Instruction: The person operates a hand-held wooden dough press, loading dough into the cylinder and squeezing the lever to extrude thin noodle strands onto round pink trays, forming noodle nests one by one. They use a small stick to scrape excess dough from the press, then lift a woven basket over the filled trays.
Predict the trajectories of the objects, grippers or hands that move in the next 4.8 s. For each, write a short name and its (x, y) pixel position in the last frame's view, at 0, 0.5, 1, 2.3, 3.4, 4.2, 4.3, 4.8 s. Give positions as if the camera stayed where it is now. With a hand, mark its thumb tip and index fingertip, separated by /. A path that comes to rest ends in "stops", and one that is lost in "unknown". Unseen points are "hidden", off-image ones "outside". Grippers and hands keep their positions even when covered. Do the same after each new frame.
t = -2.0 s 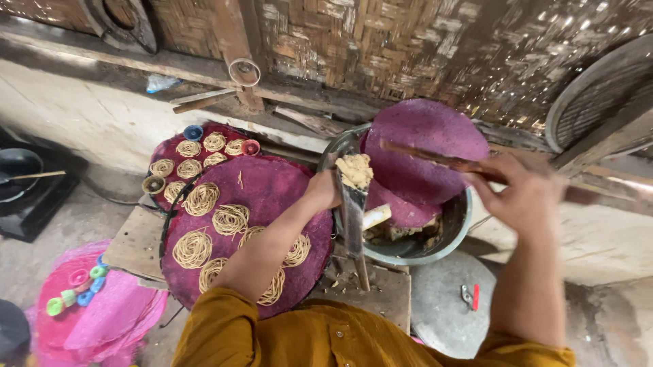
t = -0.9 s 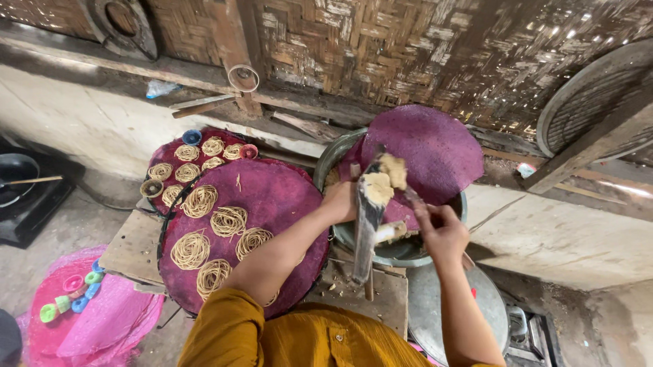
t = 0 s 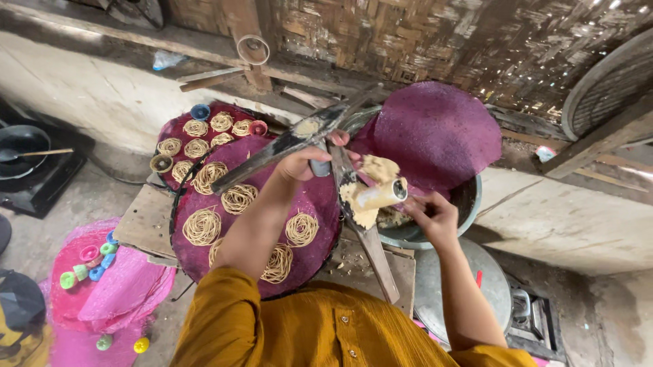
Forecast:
dark wooden press handle with metal cylinder: (307, 131) (313, 119) (381, 178) (177, 170) (295, 205) (158, 318) (168, 319) (204, 305)
wooden press handle with white plunger: (357, 204) (369, 182) (409, 143) (294, 151) (325, 193) (74, 336) (70, 336) (134, 309)
long wooden spatula: (406, 200) (419, 213) (414, 209) hidden (446, 213) stops
round purple tray of noodle nests: (255, 216) (255, 216) (255, 216) (255, 216) (255, 216) (269, 217) (272, 216) (294, 204)
left hand: (330, 153)/(344, 137) (343, 132)/(354, 116) (395, 168)/(393, 151) (237, 157)/(215, 136) (303, 217)/(293, 200) (144, 296)/(144, 269) (145, 297)/(147, 269) (169, 276)/(172, 253)
right hand: (407, 205)/(412, 199) (422, 222)/(426, 218) (413, 216)/(416, 217) (415, 202)/(419, 195) (325, 241)/(337, 186) (342, 193)/(342, 199) (345, 197)/(344, 200) (346, 274)/(340, 276)

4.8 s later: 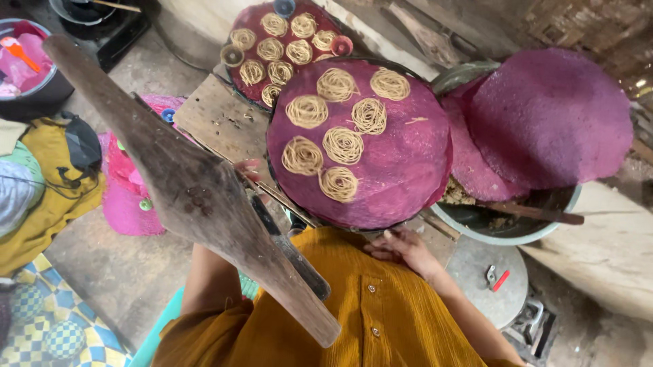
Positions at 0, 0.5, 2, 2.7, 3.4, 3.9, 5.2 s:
dark wooden press handle with metal cylinder: (260, 216) (263, 209) (368, 192) (353, 170) (366, 183) (382, 148) (374, 169)
wooden press handle with white plunger: (199, 199) (206, 196) (403, 175) (406, 183) (407, 193) (421, 148) (407, 170)
left hand: (236, 180)/(240, 156) (246, 177)/(250, 155) (285, 74)/(314, 79) (254, 65)/(290, 80) (308, 88)/(329, 97) (322, 17)/outside (313, 47)/(354, 39)
right hand: (391, 231)/(383, 229) (420, 207)/(416, 200) (452, 227)/(416, 219) (457, 249)/(438, 227) (444, 248)/(425, 226) (454, 189)/(434, 195) (439, 219)/(436, 210)

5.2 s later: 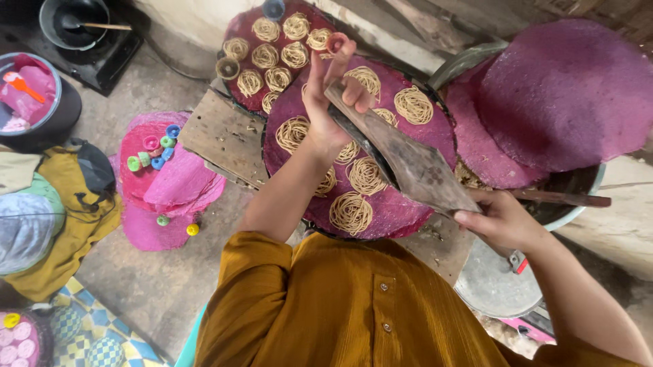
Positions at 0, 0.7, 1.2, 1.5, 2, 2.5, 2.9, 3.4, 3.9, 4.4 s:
dark wooden press handle with metal cylinder: (386, 173) (422, 183) (408, 185) (414, 177) (406, 198) (434, 173) (484, 146) (516, 178) (466, 149) (420, 132)
wooden press handle with white plunger: (420, 171) (454, 175) (447, 186) (457, 187) (442, 208) (469, 184) (515, 145) (619, 219) (628, 203) (534, 178)
long wooden spatula: (551, 198) (551, 198) (551, 198) (551, 198) (551, 198) (551, 198) (551, 198) (555, 203) (559, 207) (562, 211)
left hand: (309, 57)/(352, 43) (350, 44)/(407, 30) (337, 50)/(390, 33) (343, 52)/(401, 43) (348, 87)/(396, 85) (366, 60)/(432, 65) (466, 162)/(463, 149) (476, 179)/(479, 169) (491, 181)/(506, 159) (460, 167)/(470, 138)
right hand: (458, 217)/(454, 206) (500, 213)/(479, 235) (496, 235)/(490, 251) (501, 236)/(503, 230) (481, 256)/(478, 243) (503, 234)/(484, 231) (532, 163)/(524, 145) (628, 204)/outside outside (520, 201)/(524, 202)

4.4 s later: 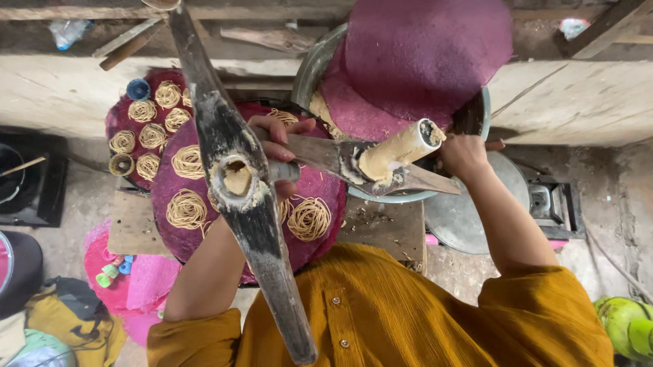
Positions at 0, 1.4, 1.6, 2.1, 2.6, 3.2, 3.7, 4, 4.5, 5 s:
dark wooden press handle with metal cylinder: (237, 179) (344, 171) (378, 156) (382, 158) (361, 142) (358, 138) (368, 147) (358, 138) (370, 139) (374, 141)
wooden press handle with white plunger: (367, 165) (380, 207) (399, 194) (377, 202) (384, 188) (368, 193) (370, 200) (367, 194) stops
long wooden spatula: (471, 147) (491, 145) (503, 124) (501, 101) (522, 99) (513, 85) (467, 115) (516, 100) (468, 108) (519, 96)
left hand: (297, 189)/(291, 159) (358, 191)/(355, 176) (377, 171)/(374, 151) (380, 164)/(373, 149) (360, 151)/(349, 120) (361, 142)/(356, 131) (368, 152)/(362, 140) (357, 141)/(351, 126) (366, 147)/(358, 134) (368, 152)/(364, 143)
right hand: (438, 152)/(444, 150) (511, 162)/(504, 151) (524, 141)/(503, 129) (436, 149)/(419, 132) (509, 115)/(519, 85) (506, 91)/(516, 70) (415, 140)/(401, 132) (509, 109)/(525, 88) (420, 137)/(429, 129) (481, 109)/(497, 93)

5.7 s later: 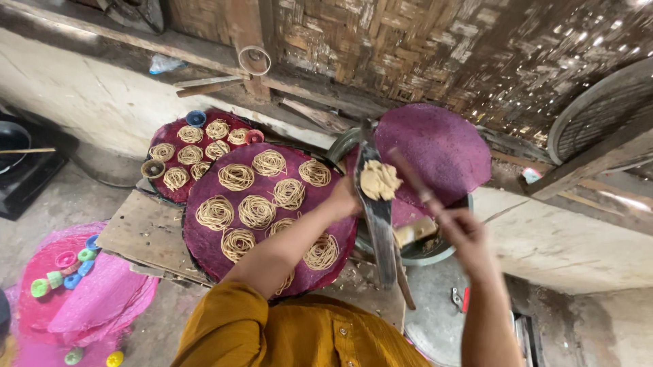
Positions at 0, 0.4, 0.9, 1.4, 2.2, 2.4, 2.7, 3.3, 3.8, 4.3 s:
dark wooden press handle with metal cylinder: (375, 196) (375, 198) (380, 202) (369, 201) (317, 205) (323, 202) (334, 202) (334, 224) (353, 197) (340, 191)
wooden press handle with white plunger: (396, 243) (393, 239) (375, 253) (371, 256) (408, 225) (406, 191) (367, 198) (408, 202) (379, 183) (372, 182)
long wooden spatula: (431, 202) (442, 206) (432, 219) (429, 232) (432, 214) stops
left hand: (383, 198)/(379, 176) (379, 199)/(376, 186) (381, 202)/(375, 199) (365, 197)/(365, 199) (338, 233)/(350, 172) (333, 214)/(340, 184) (333, 212)/(331, 193) (284, 170)/(336, 76) (283, 96)/(309, 104) (261, 91)/(288, 105)
right hand: (445, 220)/(443, 222) (455, 221)/(457, 218) (435, 228)/(436, 226) (435, 240)/(436, 237) (415, 233)/(383, 198) (391, 222)/(419, 152) (351, 244)/(378, 184) (437, 264)/(368, 244) (421, 223)/(388, 216) (418, 237)/(398, 231)

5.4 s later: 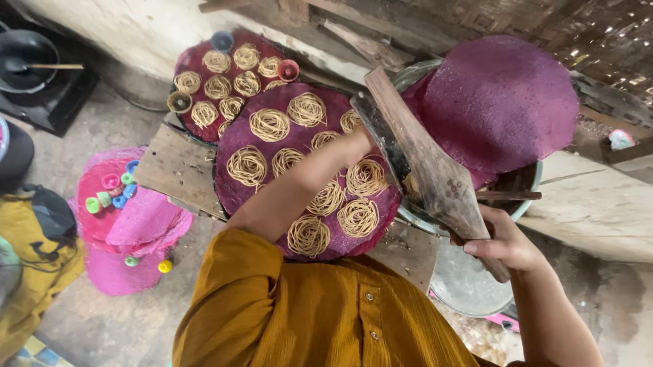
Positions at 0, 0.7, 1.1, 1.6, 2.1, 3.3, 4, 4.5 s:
dark wooden press handle with metal cylinder: (400, 168) (435, 153) (353, 150) (193, 258) (195, 274) (446, 241) hidden hidden
wooden press handle with white plunger: (441, 183) (477, 168) (385, 173) (134, 244) (133, 274) (509, 238) hidden hidden
round purple tray of noodle nests: (309, 171) (309, 171) (309, 171) (309, 171) (309, 171) (309, 171) (300, 169) (290, 166)
left hand: (405, 101)/(424, 117) (384, 159)/(371, 170) (377, 178)/(377, 152) (184, 196)/(172, 186) (187, 230)/(180, 219) (307, 239)/(299, 189) (262, 176)/(256, 160) (254, 187)/(256, 147)
right hand: (470, 249)/(452, 216) (483, 235)/(461, 211) (451, 239)/(411, 198) (524, 132)/(526, 133) (563, 121)/(574, 113) (459, 347)/(444, 279) (359, 270)/(396, 240) (344, 271)/(375, 246)

